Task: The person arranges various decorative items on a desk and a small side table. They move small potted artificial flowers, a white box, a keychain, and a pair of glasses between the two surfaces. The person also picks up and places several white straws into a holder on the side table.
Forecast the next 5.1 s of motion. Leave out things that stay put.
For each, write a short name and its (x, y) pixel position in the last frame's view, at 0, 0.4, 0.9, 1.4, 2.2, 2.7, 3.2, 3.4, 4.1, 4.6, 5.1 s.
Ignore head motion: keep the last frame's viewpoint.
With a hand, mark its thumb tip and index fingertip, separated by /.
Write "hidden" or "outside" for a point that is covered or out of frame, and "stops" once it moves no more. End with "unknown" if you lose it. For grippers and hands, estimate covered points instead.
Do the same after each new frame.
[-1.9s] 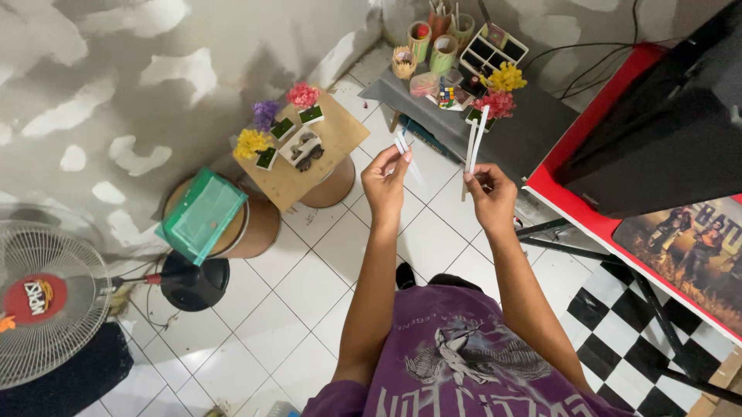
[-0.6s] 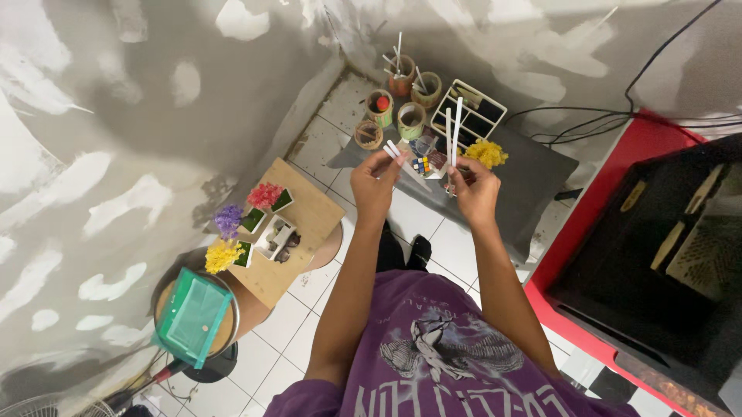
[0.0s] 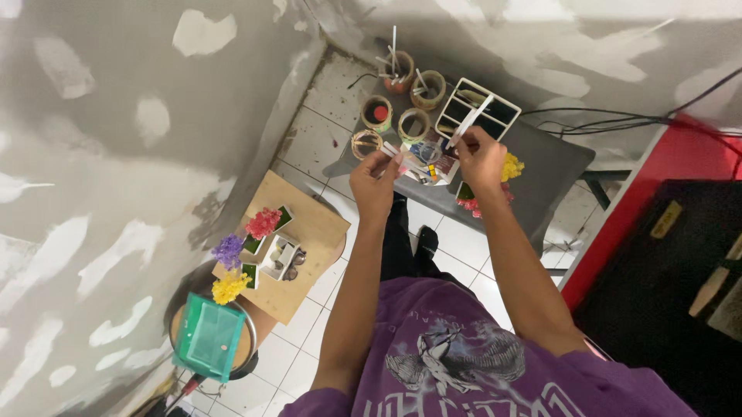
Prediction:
bunch of white straws: (400, 158) (399, 130) (382, 125) (396, 104) (438, 90) hidden hidden hidden hidden hidden hidden
bunch of white straws: (467, 123) (448, 95) (426, 77) (430, 68) hidden hidden hidden hidden hidden hidden hidden
left hand: (399, 157)/(397, 155) (395, 132)/(392, 128) (376, 129)/(372, 123) (393, 105)/(389, 101) (444, 93)/(438, 81) (453, 160)/(454, 155) (563, 311)/(567, 311) (589, 395)/(591, 395) outside outside outside
right hand: (457, 138)/(460, 134) (439, 106)/(445, 103) (427, 81)/(430, 76) (439, 102)/(439, 95) (475, 210)/(473, 204) (475, 249)/(475, 243) (554, 347)/(555, 341) outside outside outside outside

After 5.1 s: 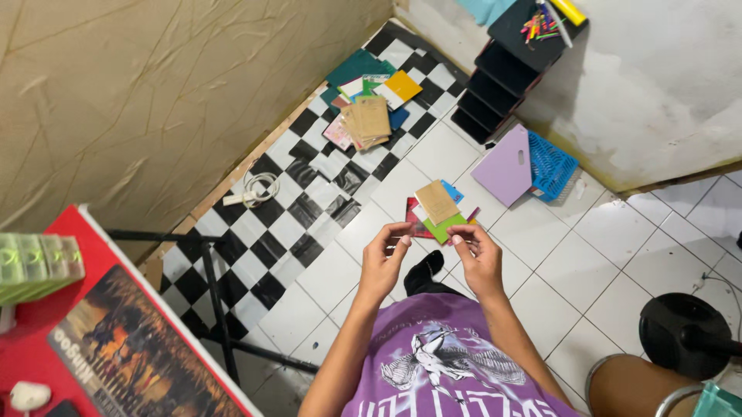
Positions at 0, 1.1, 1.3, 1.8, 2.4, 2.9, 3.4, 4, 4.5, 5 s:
single white straw: (558, 23) (558, 23) (558, 23) (558, 23) (558, 23) (495, 53) (498, 51) (537, 57) (575, 102) (596, 245)
single white straw: (556, 24) (556, 24) (556, 24) (556, 24) (556, 24) (493, 53) (496, 51) (526, 31) (557, 74) (585, 206)
left hand: (408, 238)/(409, 227) (584, 7)/(584, 8) outside (537, 8)/(534, 10) (524, 28)/(518, 26) (518, 34)/(515, 33) (519, 25)/(516, 29) (544, 6)/(544, 4) (580, 40)/(582, 39) (609, 192)/(614, 190)
right hand: (456, 237)/(454, 230) (627, 36)/(631, 30) outside outside (536, 16)/(540, 12) (522, 30)/(526, 28) (519, 30)/(520, 31) (548, 30)/(550, 31) (580, 68)/(583, 70) (599, 220)/(605, 224)

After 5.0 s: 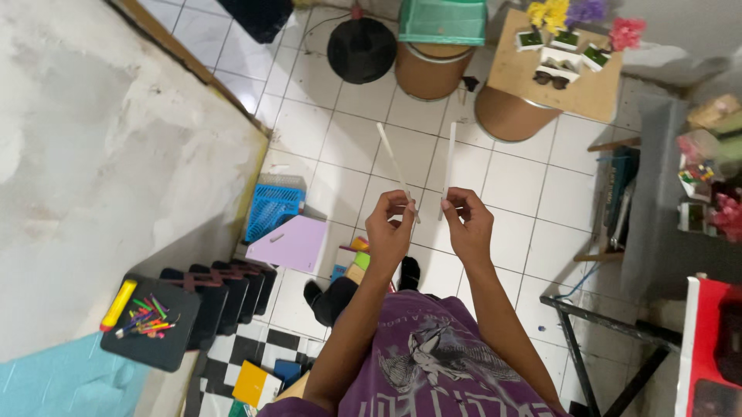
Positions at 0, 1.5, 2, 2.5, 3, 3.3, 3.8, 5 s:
single white straw: (449, 166) outside outside outside outside outside outside hidden
single white straw: (397, 169) outside outside outside outside outside outside outside
left hand: (413, 204)/(409, 196) outside outside outside outside outside outside outside
right hand: (443, 201)/(446, 193) outside outside outside outside outside outside (741, 329)/(740, 328)

